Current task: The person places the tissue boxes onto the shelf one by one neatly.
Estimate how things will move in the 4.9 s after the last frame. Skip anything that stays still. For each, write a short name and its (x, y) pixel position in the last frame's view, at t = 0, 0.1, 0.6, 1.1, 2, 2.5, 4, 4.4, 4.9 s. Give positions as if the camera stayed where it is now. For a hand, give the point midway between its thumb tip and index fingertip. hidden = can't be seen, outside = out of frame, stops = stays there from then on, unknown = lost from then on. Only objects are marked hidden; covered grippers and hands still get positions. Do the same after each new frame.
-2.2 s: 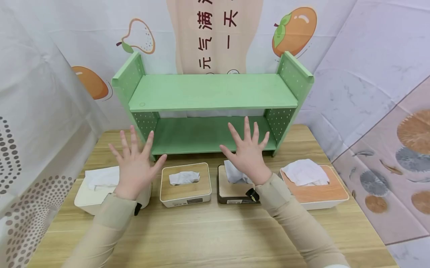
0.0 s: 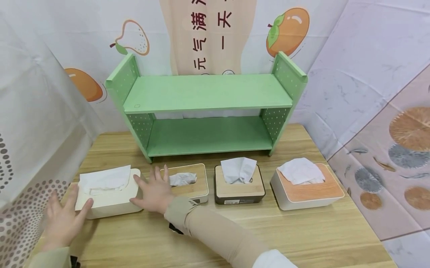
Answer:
cream tissue box: (111, 194) (111, 194) (109, 193) (108, 193) (110, 191) (110, 188) (136, 146) (148, 132) (163, 110)
left hand: (75, 193) (75, 193) (78, 195) (80, 197) (82, 199) (80, 197) (96, 167) (110, 153) (127, 127)
right hand: (127, 189) (126, 190) (120, 196) (118, 196) (120, 195) (121, 192) (155, 153) (171, 141) (190, 118)

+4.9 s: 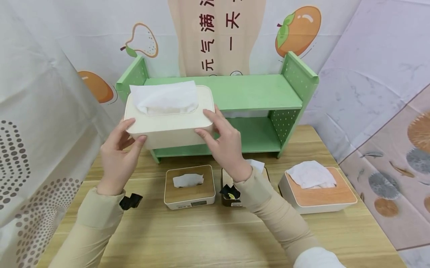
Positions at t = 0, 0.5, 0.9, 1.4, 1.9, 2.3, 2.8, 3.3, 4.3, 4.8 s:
cream tissue box: (169, 116) (181, 103) (181, 98) (179, 92) (177, 87) (177, 84) (177, 80) (177, 78) stops
left hand: (136, 129) (150, 109) (151, 102) (149, 90) (148, 83) (147, 78) (148, 74) (147, 71) (147, 66) (147, 70)
right hand: (197, 121) (205, 103) (204, 96) (200, 87) (197, 84) (195, 79) (195, 75) (194, 72) (200, 67) (204, 76)

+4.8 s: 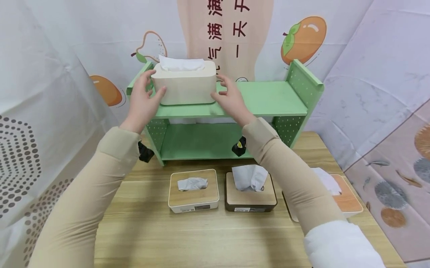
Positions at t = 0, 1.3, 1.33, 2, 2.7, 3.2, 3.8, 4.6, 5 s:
white tissue box with bamboo lid: (193, 191) (193, 191) (193, 191) (193, 191) (193, 191) (193, 190) (193, 191) (191, 184) (193, 178)
left hand: (157, 76) (164, 164) (164, 166) (170, 189) (178, 197) (179, 199) (178, 198) (175, 191) (177, 186)
right hand: (212, 82) (212, 164) (212, 166) (205, 191) (203, 199) (203, 199) (202, 197) (200, 188) (203, 182)

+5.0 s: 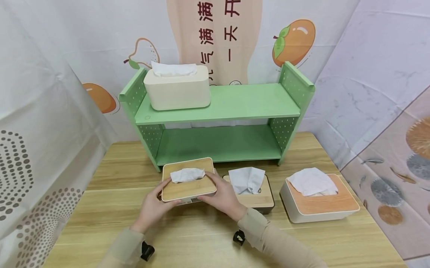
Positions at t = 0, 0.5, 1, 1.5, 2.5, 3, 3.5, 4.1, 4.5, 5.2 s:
white tissue box with bamboo lid: (189, 182) (193, 174) (202, 161) (218, 143) (244, 115) (244, 112) (245, 105) (247, 101) (247, 98) (248, 91)
left hand: (173, 191) (175, 183) (180, 173) (193, 155) (221, 121) (223, 116) (225, 108) (228, 101) (229, 96) (231, 89)
right hand: (199, 186) (205, 179) (217, 168) (235, 151) (261, 120) (260, 116) (261, 106) (262, 99) (262, 95) (263, 89)

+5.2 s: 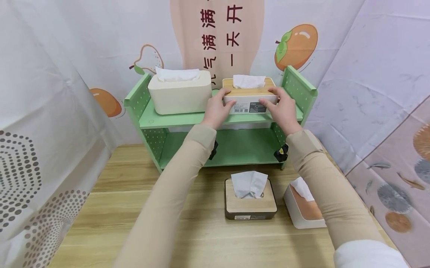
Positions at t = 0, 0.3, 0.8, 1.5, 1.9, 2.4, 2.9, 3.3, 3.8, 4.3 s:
left hand: (233, 93) (233, 91) (233, 90) (233, 88) (232, 84) (233, 85) (231, 106) (237, 136) (234, 159) (233, 173)
right hand: (264, 93) (265, 90) (265, 89) (266, 88) (268, 86) (266, 92) (260, 119) (255, 145) (255, 166) (257, 181)

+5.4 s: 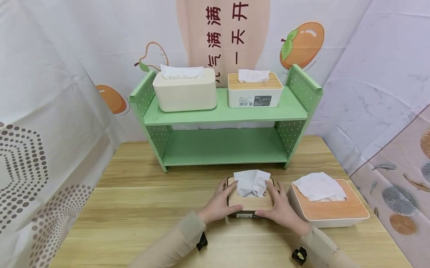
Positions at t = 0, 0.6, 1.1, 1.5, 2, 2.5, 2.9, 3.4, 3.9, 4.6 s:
dark tissue box with pale wood lid: (251, 196) (251, 196) (251, 196) (251, 195) (251, 195) (251, 195) (248, 191) (239, 184) (222, 175) (204, 168)
right hand: (260, 198) (261, 201) (261, 201) (262, 200) (262, 200) (261, 199) (258, 195) (249, 189) (232, 179) (212, 170)

